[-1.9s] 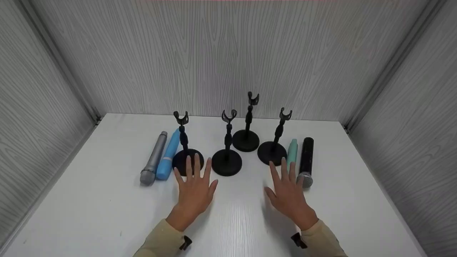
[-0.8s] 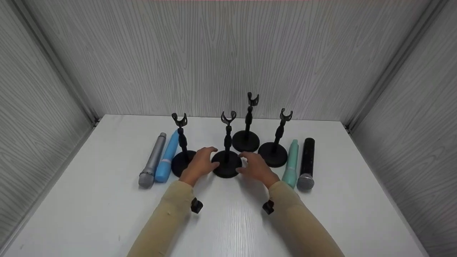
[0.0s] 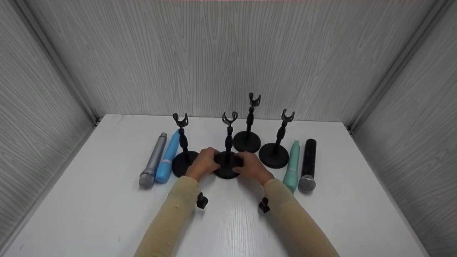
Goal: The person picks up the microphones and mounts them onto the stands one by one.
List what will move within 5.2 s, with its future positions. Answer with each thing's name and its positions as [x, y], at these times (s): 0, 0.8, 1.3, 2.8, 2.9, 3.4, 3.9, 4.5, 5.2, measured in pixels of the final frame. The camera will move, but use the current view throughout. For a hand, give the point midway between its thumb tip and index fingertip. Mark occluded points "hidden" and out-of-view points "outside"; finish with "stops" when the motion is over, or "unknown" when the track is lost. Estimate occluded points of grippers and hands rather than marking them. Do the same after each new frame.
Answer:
black microphone stand: [228, 152] [230, 159] [232, 166] [234, 182] stops
left hand: [216, 156] [218, 163] [220, 170] [222, 186] [222, 186] [222, 187] [222, 187] [217, 182] [206, 174]
right hand: [230, 159] [231, 166] [234, 172] [237, 188] [237, 188] [236, 188] [231, 188] stops

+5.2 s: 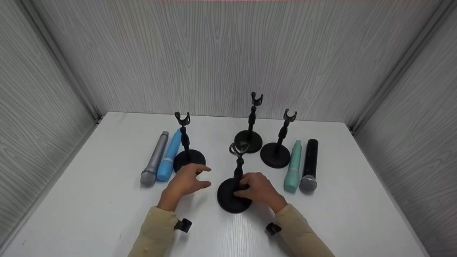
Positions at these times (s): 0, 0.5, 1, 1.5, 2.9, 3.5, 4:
silver microphone: [154, 160] [154, 160] [154, 160] [155, 160] [148, 174] [151, 169] [162, 164]
left hand: [208, 173] [187, 162] [155, 148] [149, 153] [146, 171] [147, 170] [157, 167]

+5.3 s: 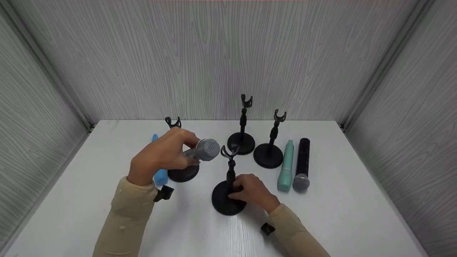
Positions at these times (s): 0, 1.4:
silver microphone: [198, 152] [235, 139]
left hand: [199, 155] [233, 139]

